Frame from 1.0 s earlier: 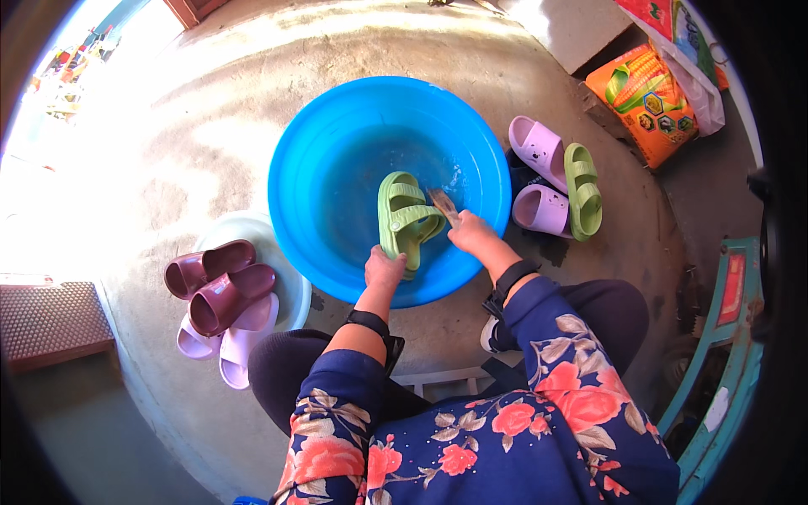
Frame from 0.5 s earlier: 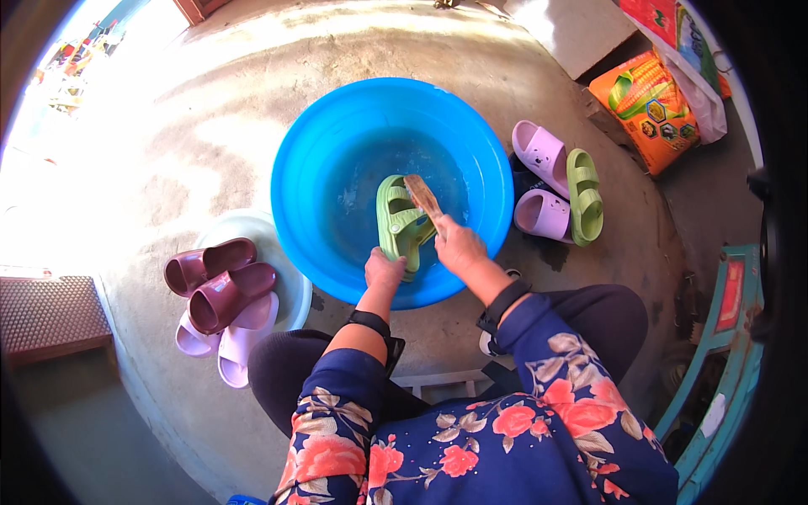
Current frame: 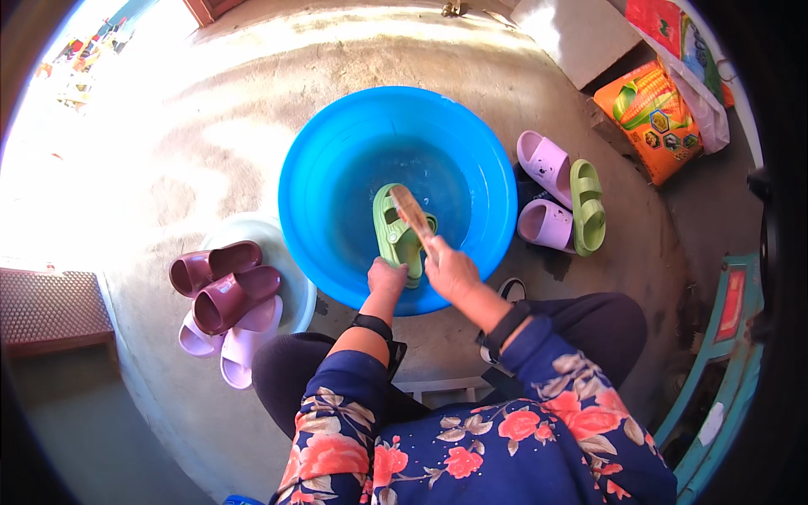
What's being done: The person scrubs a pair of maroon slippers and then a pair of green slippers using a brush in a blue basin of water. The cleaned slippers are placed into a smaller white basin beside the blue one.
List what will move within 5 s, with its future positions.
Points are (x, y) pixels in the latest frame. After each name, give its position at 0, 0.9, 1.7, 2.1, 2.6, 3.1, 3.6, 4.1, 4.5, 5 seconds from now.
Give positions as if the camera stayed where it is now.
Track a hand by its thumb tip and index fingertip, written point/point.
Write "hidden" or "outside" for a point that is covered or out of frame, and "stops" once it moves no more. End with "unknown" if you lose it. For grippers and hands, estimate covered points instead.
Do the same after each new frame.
wooden scrub brush: (415, 220) (442, 219) (438, 233) (436, 207) (431, 208) (421, 229) (425, 253) (422, 260) (419, 262) (438, 239)
left hand: (406, 268)/(386, 265) (396, 267)/(388, 271) (387, 257)/(390, 264) (385, 255)/(391, 262) (383, 256)/(393, 258) (385, 253)/(394, 259) (380, 253)/(389, 255) (381, 252)/(388, 255) (388, 253)/(374, 250) (391, 256)/(370, 246)
right hand: (429, 260)/(430, 242) (448, 247)/(452, 234) (443, 272)/(447, 255) (441, 235)/(445, 221) (440, 241)/(447, 226) (432, 272)/(438, 251) (438, 302)/(443, 277) (445, 311)/(448, 283) (440, 284)/(439, 280) (456, 239)/(456, 252)

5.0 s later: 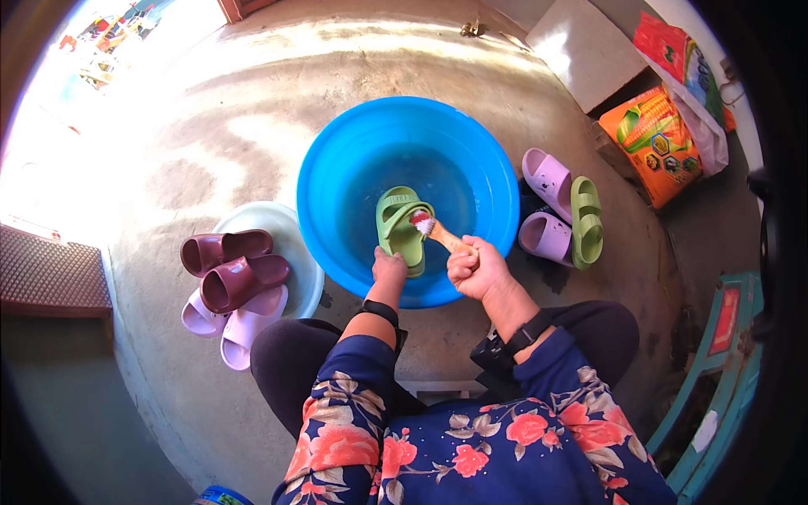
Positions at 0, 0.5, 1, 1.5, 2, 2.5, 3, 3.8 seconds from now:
green slipper: (401, 230) (390, 227) (386, 221) (384, 213) (398, 210) (394, 221) (384, 218) (406, 225)
wooden scrub brush: (444, 237) (451, 214) (448, 238) (418, 259) (424, 262) (446, 234) (427, 260) (458, 243)
left hand: (397, 256)/(378, 246) (389, 251)/(388, 256) (382, 242)/(392, 249) (399, 233)/(403, 242) (407, 235)/(404, 245) (408, 242)/(406, 249) (390, 242)/(402, 246) (410, 247)/(403, 249)
right hand: (462, 239)/(461, 250) (467, 249)/(465, 239) (458, 265)/(461, 250) (448, 300)/(446, 276) (448, 302)/(448, 279) (468, 274)/(469, 254) (449, 301)/(453, 278) (486, 279)/(487, 255)

